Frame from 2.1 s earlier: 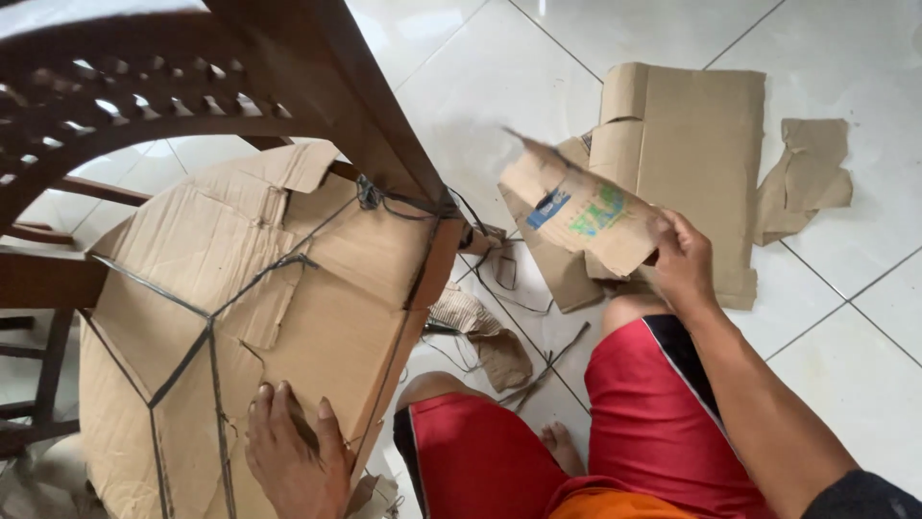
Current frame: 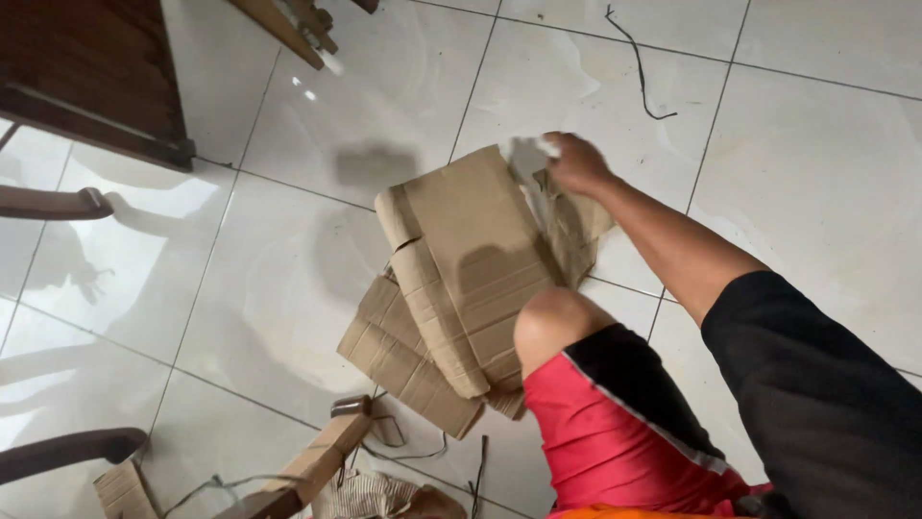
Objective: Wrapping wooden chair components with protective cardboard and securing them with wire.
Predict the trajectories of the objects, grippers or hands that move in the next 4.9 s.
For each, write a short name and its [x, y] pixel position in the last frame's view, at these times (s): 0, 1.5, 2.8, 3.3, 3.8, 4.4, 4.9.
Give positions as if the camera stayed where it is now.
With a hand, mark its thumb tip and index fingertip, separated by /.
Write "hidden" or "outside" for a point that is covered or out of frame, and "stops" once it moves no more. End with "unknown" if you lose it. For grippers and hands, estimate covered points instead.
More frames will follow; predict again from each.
short black tying wire: [638, 65] [425, 230] [446, 226] [387, 196] outside outside outside
right hand: [544, 162]/[542, 140] [450, 254]/[455, 242] [472, 241]/[480, 219] [401, 201]/[401, 195] outside outside outside

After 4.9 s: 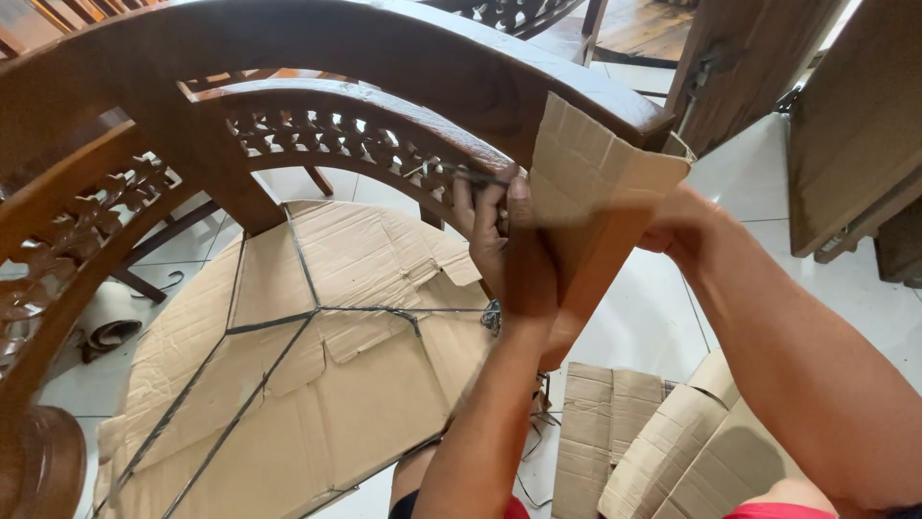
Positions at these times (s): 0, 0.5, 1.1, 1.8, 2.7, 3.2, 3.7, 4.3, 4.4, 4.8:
long folded cardboard strip: [594, 216] [604, 215] [615, 214] [616, 220] [613, 234] stops
short black tying wire: [468, 174] [516, 220] [569, 234] [581, 248] [581, 265] [584, 271] [571, 276] [562, 279] [569, 278] [570, 277]
left hand: [525, 187]/[517, 170] [546, 206]/[554, 197] [603, 259]/[601, 250] [616, 267]/[626, 256] [622, 297]/[605, 277] [599, 295]/[595, 276] [583, 294]/[582, 290] [580, 302]/[576, 299] [576, 303]/[572, 300] [579, 301]/[580, 302]
right hand: [599, 177]/[579, 161] [651, 206]/[638, 181] [620, 238]/[629, 219] [642, 286]/[622, 286] [629, 279]/[638, 276] [630, 315]/[634, 305] [625, 299]/[609, 304] [629, 294]/[613, 290] [618, 292]/[602, 282] [604, 276]/[598, 277]

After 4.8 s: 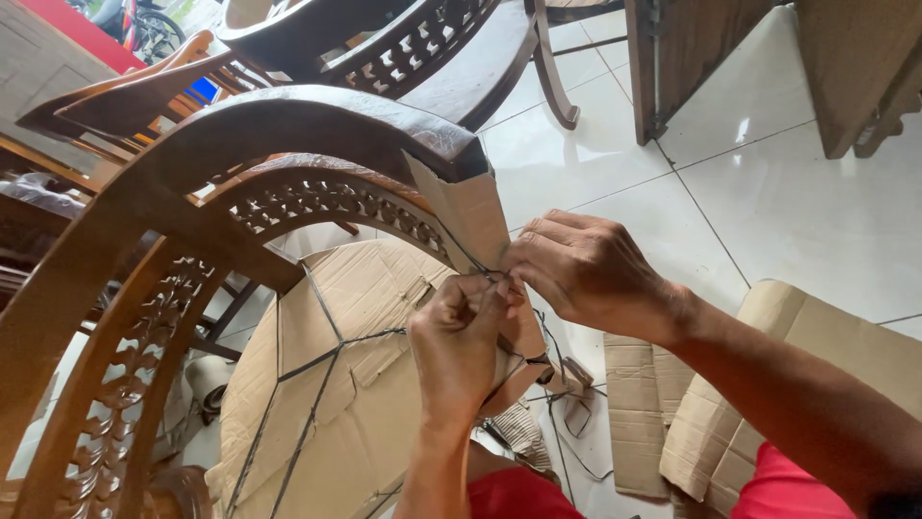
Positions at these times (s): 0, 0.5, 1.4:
left hand: [503, 289]/[504, 290] [484, 294]/[480, 294] [491, 290]/[487, 301]
right hand: [515, 261]/[508, 264] [508, 273]/[507, 283] [495, 268]/[498, 272]

